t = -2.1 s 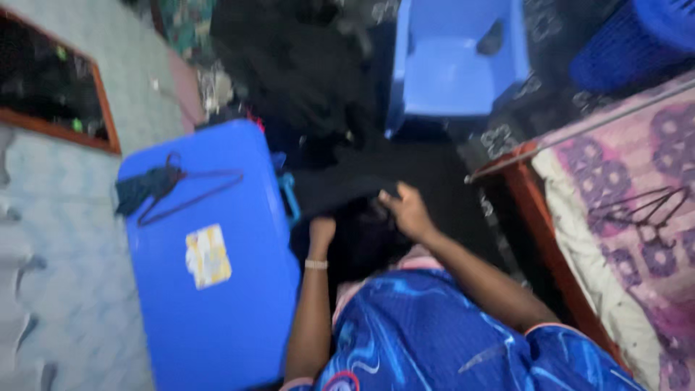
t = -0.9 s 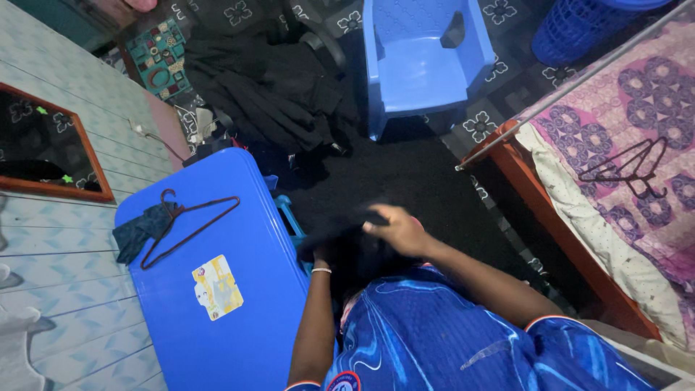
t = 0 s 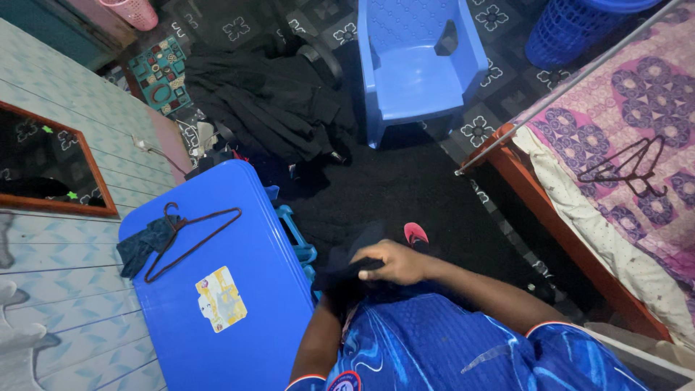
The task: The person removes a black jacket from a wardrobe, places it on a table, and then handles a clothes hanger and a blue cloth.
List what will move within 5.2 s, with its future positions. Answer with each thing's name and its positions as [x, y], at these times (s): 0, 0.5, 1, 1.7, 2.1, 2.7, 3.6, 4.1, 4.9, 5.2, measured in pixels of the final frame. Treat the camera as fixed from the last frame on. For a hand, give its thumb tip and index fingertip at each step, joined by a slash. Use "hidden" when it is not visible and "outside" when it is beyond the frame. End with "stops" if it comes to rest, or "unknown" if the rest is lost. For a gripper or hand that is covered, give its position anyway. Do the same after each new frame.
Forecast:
black jacket: [345, 266] [351, 249] [357, 228] [357, 184] [357, 175] [378, 174] [436, 165] [412, 164] [308, 129] [284, 128]
left hand: [355, 246]/[356, 245] [355, 248]/[360, 249] [347, 233]/[353, 226] [365, 199]/[376, 183] [366, 192]/[370, 181] [367, 204]/[379, 207] [418, 182]/[414, 141] [394, 163]/[393, 154] [294, 142]/[294, 139] [279, 125]/[280, 120]
right hand: [361, 276]/[353, 267] [360, 245]/[355, 233] [378, 221]/[377, 219] [392, 206]/[386, 171] [400, 189]/[380, 161] [412, 146]/[415, 145] [454, 153]/[450, 141] [422, 137]/[426, 134] [315, 163]/[305, 125] [309, 134]/[297, 117]

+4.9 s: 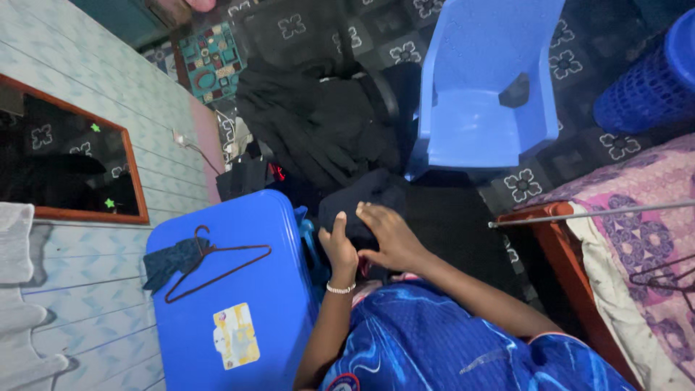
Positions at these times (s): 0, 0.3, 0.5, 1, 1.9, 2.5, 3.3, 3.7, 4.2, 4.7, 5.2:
black jacket: [361, 204] [334, 195] [327, 170] [327, 91] [360, 92] [355, 101] stops
dark red clothes hanger: [214, 264] [214, 264] [214, 264] [214, 264] [214, 264] [214, 264] [214, 264] [208, 277] [222, 276] [209, 273] [220, 271]
left hand: [343, 213]/[343, 208] [332, 197]/[334, 190] [321, 189]/[323, 186] [317, 174]/[319, 175] [316, 149]/[320, 150] [309, 167]/[311, 167] [283, 273]/[280, 273] [279, 279]/[272, 280] [290, 272]/[293, 273] [299, 248]/[302, 258] [414, 245]/[410, 250]
right hand: [363, 250]/[361, 210] [360, 207]/[352, 187] [345, 182]/[339, 166] [353, 55]/[361, 45] [347, 134]/[350, 119] [355, 148]/[349, 143] [291, 213]/[288, 211] [279, 261]/[267, 263] [302, 267]/[283, 264] [348, 247]/[341, 234] [438, 252]/[436, 242]

